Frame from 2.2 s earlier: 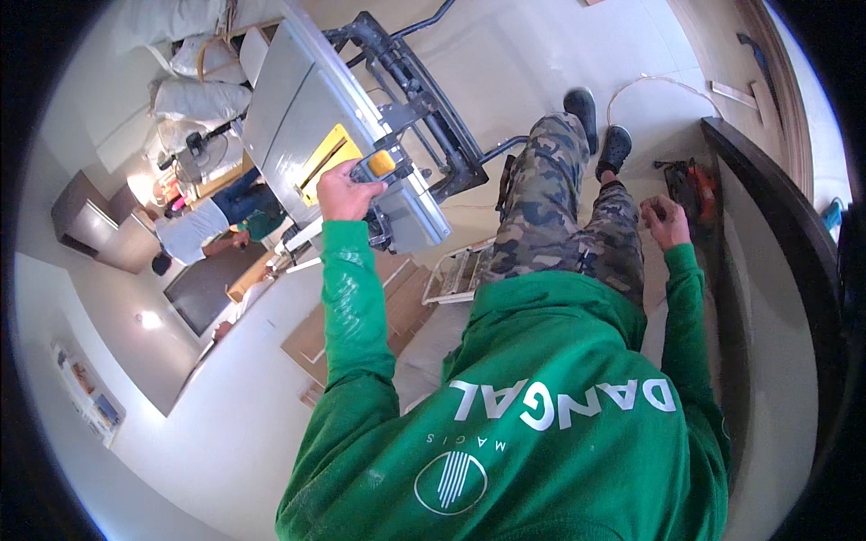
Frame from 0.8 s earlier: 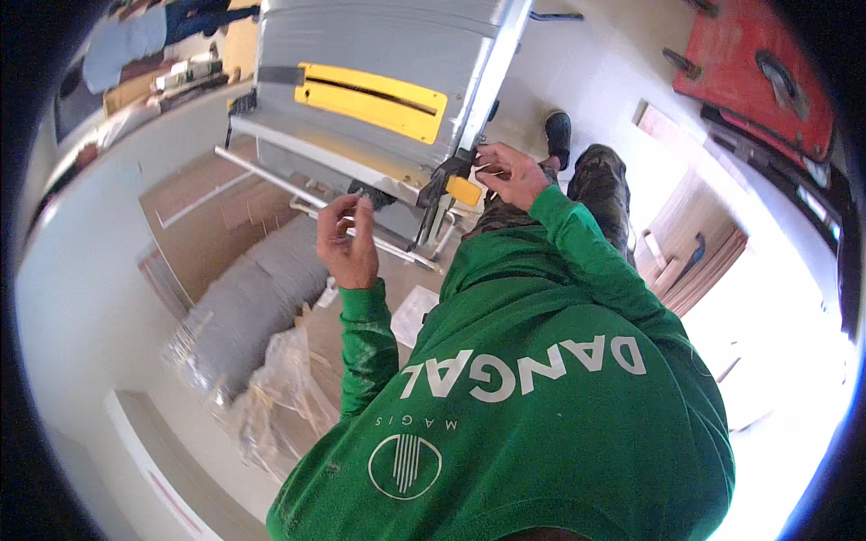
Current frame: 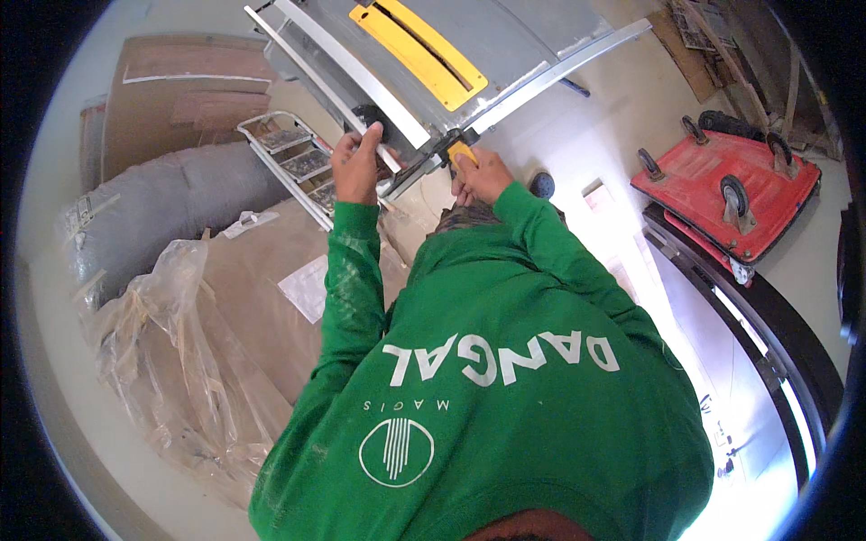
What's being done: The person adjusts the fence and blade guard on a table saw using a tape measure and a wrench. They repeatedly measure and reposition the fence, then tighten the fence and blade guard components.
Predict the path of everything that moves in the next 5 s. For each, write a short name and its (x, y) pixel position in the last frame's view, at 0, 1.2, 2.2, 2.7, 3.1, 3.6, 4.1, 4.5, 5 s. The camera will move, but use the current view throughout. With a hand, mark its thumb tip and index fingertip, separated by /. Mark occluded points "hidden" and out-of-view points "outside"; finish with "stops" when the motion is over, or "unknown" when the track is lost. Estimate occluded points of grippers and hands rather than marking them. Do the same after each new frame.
silver table saw rip fence with yellow latches: (355, 69) (353, 71) (346, 65) (346, 60) (346, 60) (346, 60) (346, 60) (346, 50) (346, 49)
left hand: (376, 124)/(377, 137) (407, 102)/(397, 120) (408, 110)/(394, 120) (344, 122)/(350, 132) (361, 179)/(363, 183) (377, 171)/(378, 176) (383, 168)/(380, 173) (386, 171)/(387, 177) (388, 169)/(391, 174)
right hand: (454, 159)/(457, 169) (462, 153)/(471, 149) (467, 154)/(475, 145) (547, 213)/(545, 217) (555, 203)/(552, 207) (561, 204)/(557, 210) (495, 132)/(500, 117) (411, 108)/(428, 88) (412, 107)/(430, 92)

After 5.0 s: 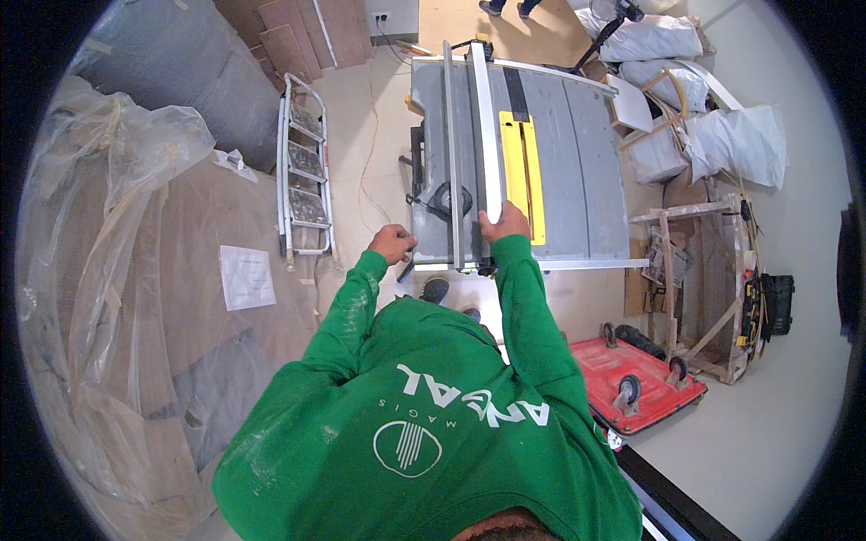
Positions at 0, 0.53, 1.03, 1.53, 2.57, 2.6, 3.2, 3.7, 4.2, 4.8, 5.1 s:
silver table saw rip fence with yellow latches: (489, 138) (489, 140) (490, 140) (491, 144) (470, 145) (471, 145) (479, 146) (484, 160) (487, 176) (484, 155) (484, 155)
right hand: (482, 216)/(500, 216) (481, 214)/(498, 211) (482, 211)/(501, 209) (480, 209)/(499, 210) (485, 273)/(474, 270) (484, 273)/(473, 271) (491, 277)/(482, 273) (495, 281)/(488, 276) (500, 284)/(493, 269) (488, 293)/(482, 277) (486, 290)/(478, 273)

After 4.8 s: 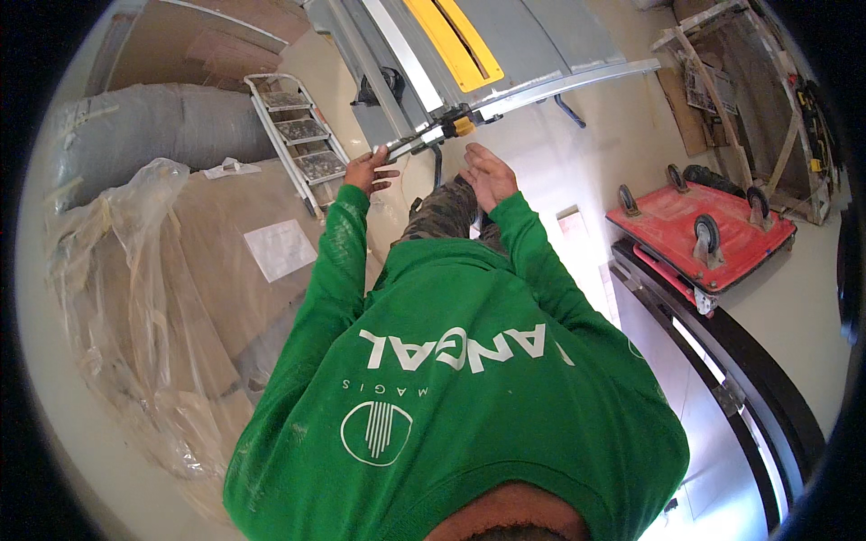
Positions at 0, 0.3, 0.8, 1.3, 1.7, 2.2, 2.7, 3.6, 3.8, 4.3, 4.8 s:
silver table saw rip fence with yellow latches: (396, 41) (396, 41) (396, 41) (396, 41) (396, 41) (396, 41) (396, 41) (394, 22) (399, 37) (401, 60) (407, 51)
left hand: (383, 147)/(384, 153) (385, 146)/(386, 154) (387, 147)/(391, 156) (386, 161)/(389, 164) (313, 189)/(317, 194) (296, 171)/(301, 174) (295, 93)/(300, 98) outside outside outside/(384, 6) outside
right hand: (477, 156)/(469, 144) (472, 154)/(467, 142) (510, 175)/(496, 179) (411, 89)/(413, 73) (383, 45)/outside (397, 51)/(419, 1) (390, 62)/(413, 6) (350, 56)/(393, 12) (301, 38)/(316, 25) (256, 41)/(258, 56) (273, 54)/(272, 63)

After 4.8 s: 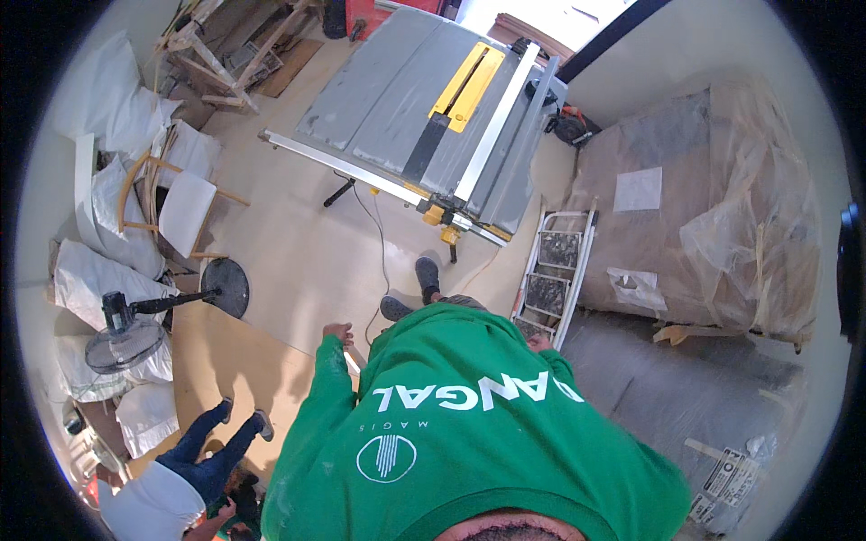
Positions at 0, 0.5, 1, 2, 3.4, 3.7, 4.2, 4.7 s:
long thin gray metal fence strip: (520, 139) (520, 139) (520, 139) (529, 109) (523, 138) (507, 144) (463, 111) (473, 105)
black tape measure: (539, 91) (539, 91) (539, 91) (556, 113) (459, 356) (482, 341) (480, 347) (479, 352)
left hand: (350, 324)/(349, 330) (353, 316)/(354, 319) (333, 320)/(335, 324) (496, 200)/(479, 181) (510, 179)/(505, 154) (504, 159)/(491, 135) (436, 153)/(429, 151) (440, 161)/(432, 167)
right hand: (521, 344)/(526, 342) (506, 292)/(507, 291) (530, 197)/(540, 187) (541, 120)/(563, 111) (449, 352)/(454, 363) (468, 339)/(483, 347) (450, 361)/(460, 373) (467, 351)/(479, 358)

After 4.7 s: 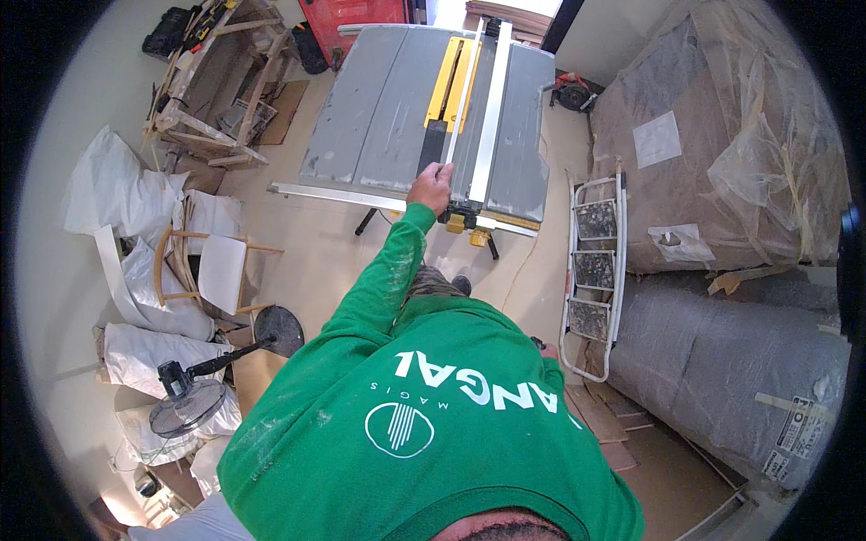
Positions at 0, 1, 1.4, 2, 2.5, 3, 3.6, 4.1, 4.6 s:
silver table saw rip fence with yellow latches: (492, 108) (492, 108) (492, 108) (492, 108) (492, 108) (492, 108) (481, 138) stops
long thin gray metal fence strip: (464, 103) (468, 96) (468, 81) (461, 99) (455, 133) stops
black tape measure: (537, 345) (463, 386) (459, 383) (541, 316) (508, 171) stops
left hand: (449, 167)/(444, 174) (471, 161)/(459, 123) (472, 137)/(460, 102) (464, 153)/(450, 129) (399, 220)/(388, 215) (431, 250)/(434, 250) (446, 236)/(449, 232) (447, 236)/(449, 233) (439, 245)/(441, 245)
right hand: (525, 346)/(540, 350) (455, 380)/(460, 386) (452, 378)/(458, 384) (530, 315)/(549, 309) (501, 187)/(522, 154) (509, 230)/(522, 223) (470, 233)/(469, 234) (454, 234)/(460, 240) (470, 238)/(465, 237)

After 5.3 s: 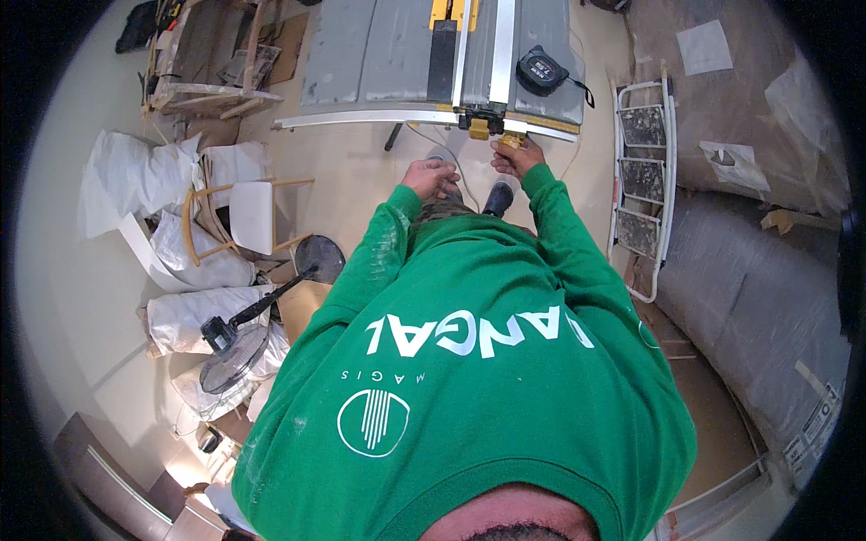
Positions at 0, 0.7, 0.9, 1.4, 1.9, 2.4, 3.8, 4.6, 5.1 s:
silver table saw rip fence with yellow latches: (505, 30) (506, 2) (507, 3) (504, 19) (504, 2) (503, 5) (504, 20) stops
long thin gray metal fence strip: (464, 34) (468, 6) (468, 8) (464, 24) (466, 7) (464, 6) (466, 17) stops
left hand: (451, 167)/(454, 169) (454, 170)/(457, 171) (455, 170)/(457, 171) (450, 171)/(453, 173) (450, 172)/(454, 175) (449, 172)/(453, 173) (513, 89)/(483, 76) (488, 139)/(483, 151) (519, 84)/(487, 67)

